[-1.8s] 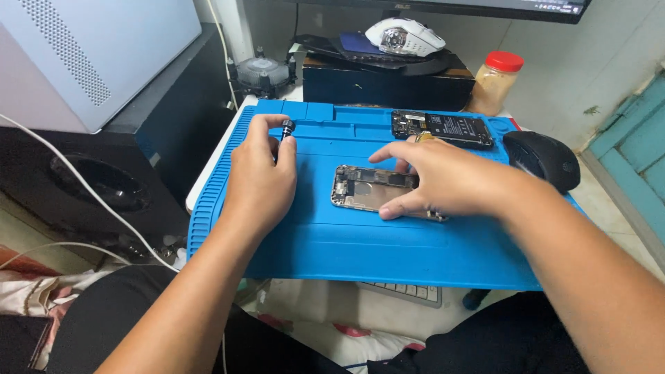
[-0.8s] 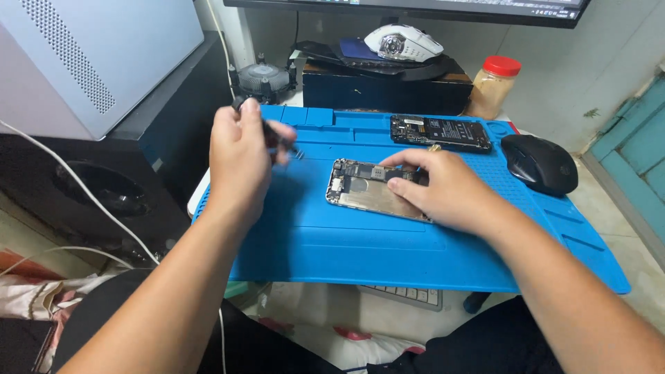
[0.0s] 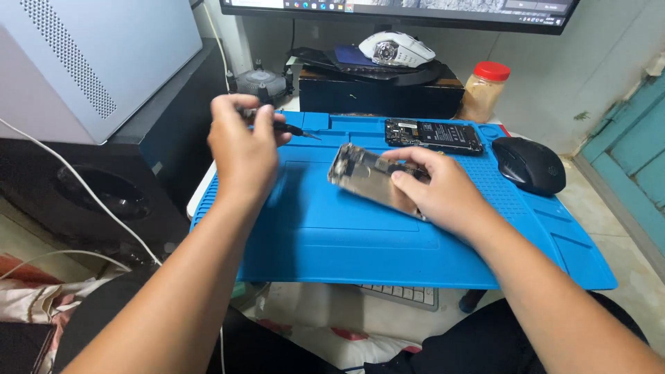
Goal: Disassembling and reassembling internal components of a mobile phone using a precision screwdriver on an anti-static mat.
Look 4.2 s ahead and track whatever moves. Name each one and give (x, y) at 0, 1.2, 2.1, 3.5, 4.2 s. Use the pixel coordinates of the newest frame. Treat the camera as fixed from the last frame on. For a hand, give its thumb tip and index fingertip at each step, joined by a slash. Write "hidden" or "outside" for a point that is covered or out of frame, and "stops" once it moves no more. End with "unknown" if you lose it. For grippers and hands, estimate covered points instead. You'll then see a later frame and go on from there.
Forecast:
black precision screwdriver: (276, 125) (262, 148) (268, 152) (304, 145) (309, 147)
opened silver phone: (382, 182) (310, 123) stops
opened black phone: (433, 135) (433, 135) (423, 145) (367, 181) (368, 183)
black phone battery: (446, 134) (446, 134) (429, 143) (379, 172) (384, 173)
left hand: (263, 108)/(254, 100) (241, 129)/(234, 122) (248, 135)/(242, 125) (287, 131)/(281, 116) (295, 135)/(292, 116)
right hand: (396, 176)/(383, 155) (359, 102)/(354, 107) (417, 163)/(413, 117) (348, 173)/(356, 159) (362, 169)/(361, 169)

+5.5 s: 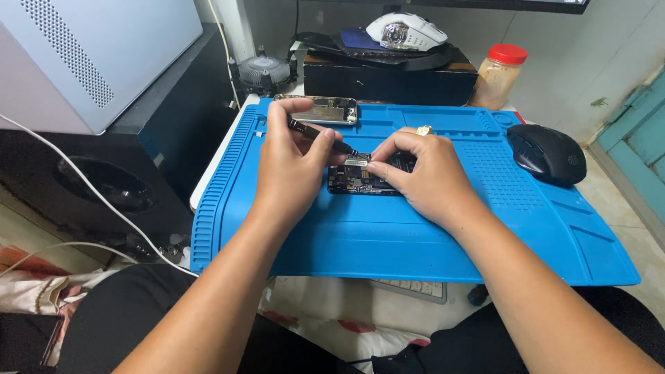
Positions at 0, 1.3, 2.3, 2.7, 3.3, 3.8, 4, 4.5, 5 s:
black precision screwdriver: (324, 138) (319, 118) (345, 111) (346, 110) (351, 114) (350, 118) stops
black phone battery: (399, 164) (387, 176) stops
left hand: (328, 132)/(312, 105) (336, 121)/(325, 76) (356, 104)/(352, 61) (358, 105)/(355, 63) (356, 89)/(376, 90) (365, 100)/(365, 102) (358, 102)/(368, 107) (368, 101)/(367, 104) (356, 89)/(368, 110)
right hand: (372, 165)/(373, 162) (349, 190)/(347, 168) stops

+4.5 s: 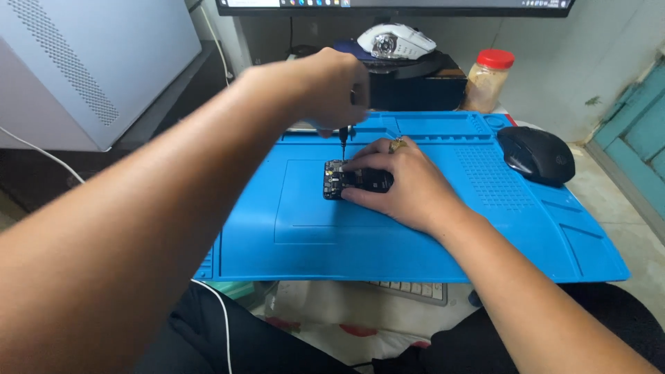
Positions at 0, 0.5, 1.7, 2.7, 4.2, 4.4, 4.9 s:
black precision screwdriver: (344, 129) (341, 128) (342, 127) (342, 128) (286, 119) stops
opened black phone: (375, 181) (375, 180) (375, 178) (375, 178) (380, 179) (381, 179) (398, 138)
black phone battery: (380, 181) (382, 181) (381, 179) (382, 179) (392, 176) (394, 176) (412, 130)
left hand: (357, 109)/(356, 111) (344, 98)/(357, 117) (347, 97)/(367, 85) (340, 103)/(363, 84) (302, 135)/(299, 135) stops
right hand: (344, 195)/(342, 171) (344, 193)/(341, 171) (344, 192)/(343, 170) (344, 193)/(342, 169) (407, 198)/(403, 156) (405, 202)/(401, 152) (435, 128)/(432, 105)

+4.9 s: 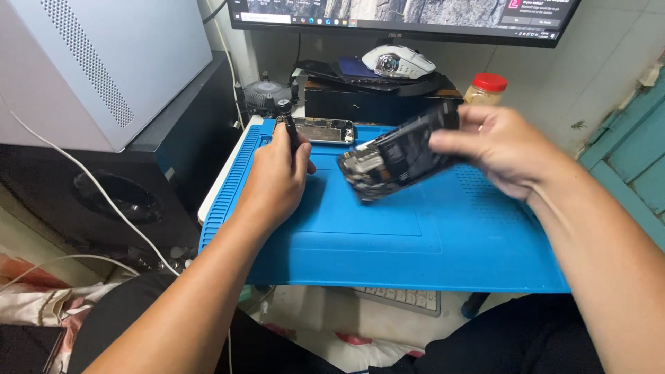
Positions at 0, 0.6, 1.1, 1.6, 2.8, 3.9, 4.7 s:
black precision screwdriver: (291, 130) (290, 130) (289, 128) (288, 129) (313, 133) (301, 129) (302, 129)
opened black phone: (401, 153) (393, 185) (386, 192) (386, 192) (394, 197) stops
black phone battery: (414, 145) (378, 187) (372, 184) (377, 190) (380, 193) (381, 176) (386, 147)
left hand: (306, 146)/(305, 150) (303, 142)/(304, 141) (302, 140)/(306, 144) (303, 143)/(294, 115) (326, 144)/(297, 93) (315, 136)/(276, 90) (314, 135)/(273, 89)
right hand: (436, 144)/(433, 123) (344, 178)/(338, 149) (358, 186)/(356, 167) (370, 208)/(378, 176) (414, 186)/(409, 178) (399, 162)/(407, 145) (399, 141)/(403, 124)

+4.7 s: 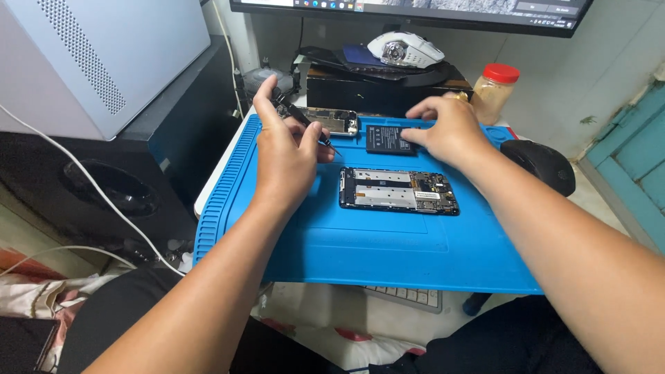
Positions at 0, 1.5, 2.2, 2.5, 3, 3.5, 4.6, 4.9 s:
black precision screwdriver: (303, 119) (349, 127) (354, 121) (354, 119) (351, 118) (308, 95) (284, 115) (318, 106)
left hand: (316, 126)/(274, 77) (346, 141)/(358, 77) (355, 129)/(370, 71) (359, 129)/(368, 70) (353, 128)/(360, 67) (318, 113)/(307, 75) (305, 117)/(297, 106) (329, 110)/(326, 97)
right hand: (404, 134)/(409, 116) (360, 203)/(364, 171) (360, 203)/(367, 170) (360, 202)/(367, 168) (360, 203)/(367, 169) (359, 203)/(371, 171) stops

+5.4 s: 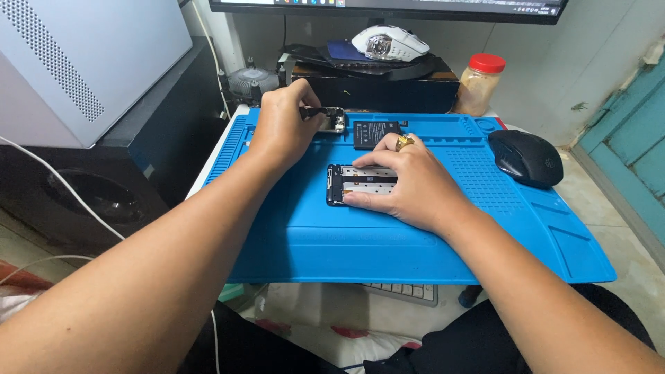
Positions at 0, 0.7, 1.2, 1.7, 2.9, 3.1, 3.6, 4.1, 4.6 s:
left hand: (317, 117)/(316, 103) (310, 111)/(304, 111) (314, 110)/(304, 109) (314, 107)/(302, 108) (307, 118)/(299, 113) (302, 119)/(295, 115) (304, 114)/(294, 119) (308, 119)/(297, 113) (304, 112)/(293, 116)

